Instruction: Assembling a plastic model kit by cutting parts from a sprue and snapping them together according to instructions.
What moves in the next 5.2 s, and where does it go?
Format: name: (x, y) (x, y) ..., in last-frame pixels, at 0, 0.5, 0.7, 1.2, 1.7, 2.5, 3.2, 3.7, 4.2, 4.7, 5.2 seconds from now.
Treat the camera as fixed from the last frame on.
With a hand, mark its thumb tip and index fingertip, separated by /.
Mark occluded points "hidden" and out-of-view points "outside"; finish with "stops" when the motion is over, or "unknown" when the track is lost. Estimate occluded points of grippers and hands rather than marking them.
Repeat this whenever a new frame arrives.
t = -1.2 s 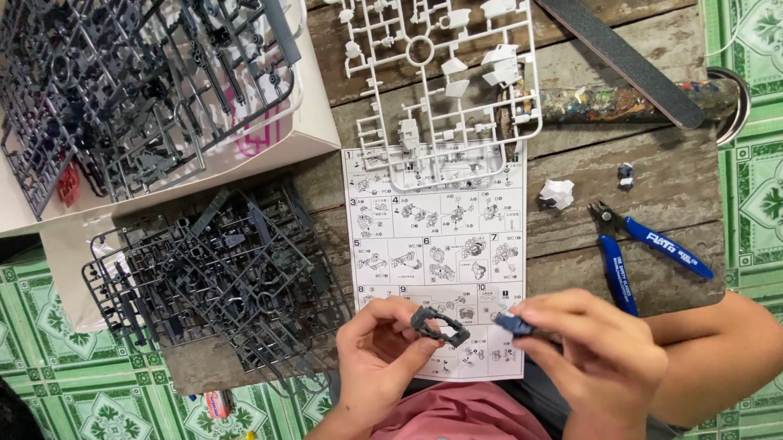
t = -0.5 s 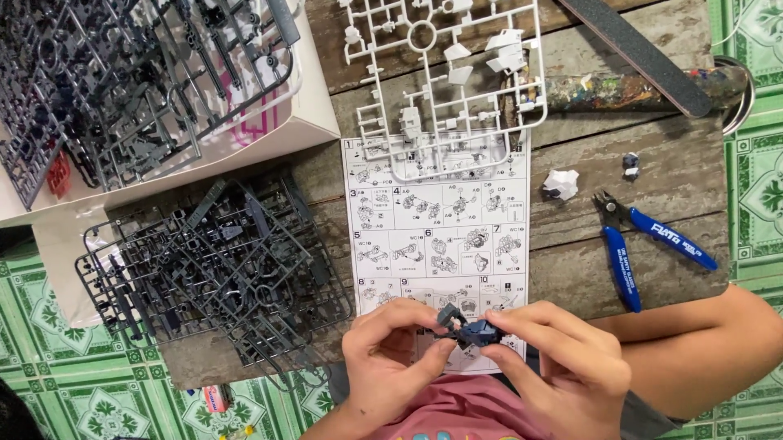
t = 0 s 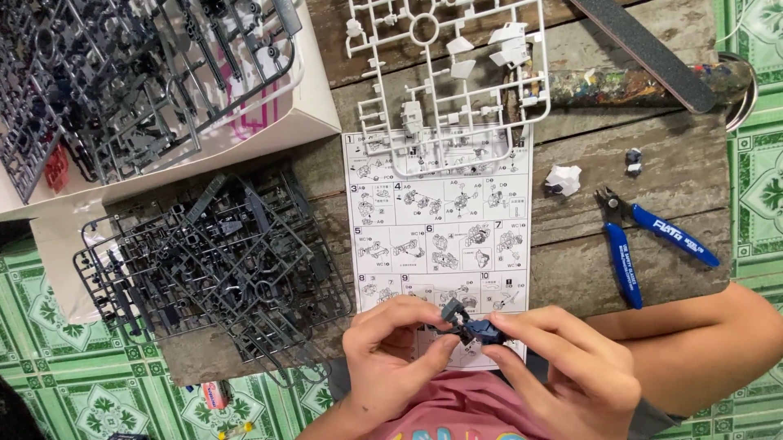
dark blue plastic armor part: (486, 331) (482, 333) (480, 332) (475, 328) (477, 323) (481, 333) (477, 339) (472, 337) (473, 340) (481, 333) (489, 351)
left hand: (456, 335)/(442, 321) (457, 334)/(443, 321) (457, 334)/(444, 319) (454, 329)/(443, 319) (457, 327)/(444, 314) (459, 327)/(446, 313) (457, 329)/(442, 315) (448, 339)/(434, 322) (449, 350)/(430, 324) stops
right hand: (482, 344)/(499, 315) (479, 344)/(498, 317) (477, 344)/(494, 318) (473, 338)/(490, 317) (479, 328)/(487, 304) (484, 340)/(486, 313) (480, 347)/(483, 316) (481, 347)/(488, 318) (480, 352)/(483, 311) (491, 348)/(497, 308) (499, 355)/(507, 345)

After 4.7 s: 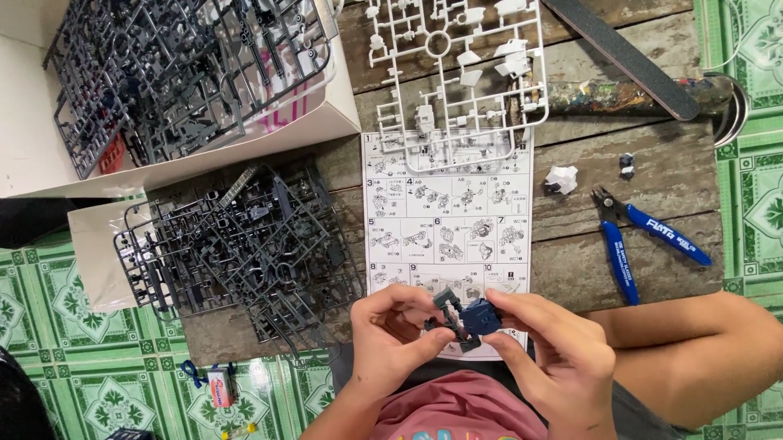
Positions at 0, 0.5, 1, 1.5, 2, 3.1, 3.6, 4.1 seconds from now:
dark gray plastic frame part: (451, 318) (449, 314) (453, 317) (447, 315) (461, 322) (465, 323) (465, 340) (462, 343)
dark blue plastic armor part: (480, 318) (486, 332) (490, 360) (516, 324) (487, 331) (482, 339) (485, 343) (476, 362)
left hand: (450, 331)/(435, 309) (452, 329)/(436, 307) (451, 329)/(432, 317) (442, 325)/(433, 316) (452, 323)/(440, 312) (461, 334)/(451, 325) (456, 345)/(450, 335) (457, 349)/(449, 340)
right hand: (489, 332)/(495, 295) (495, 336)/(502, 326) (501, 359)/(508, 366) (514, 329)/(530, 319) (488, 345)/(499, 314) (483, 354)/(489, 326) (489, 360)/(499, 325) (477, 377)/(487, 349)

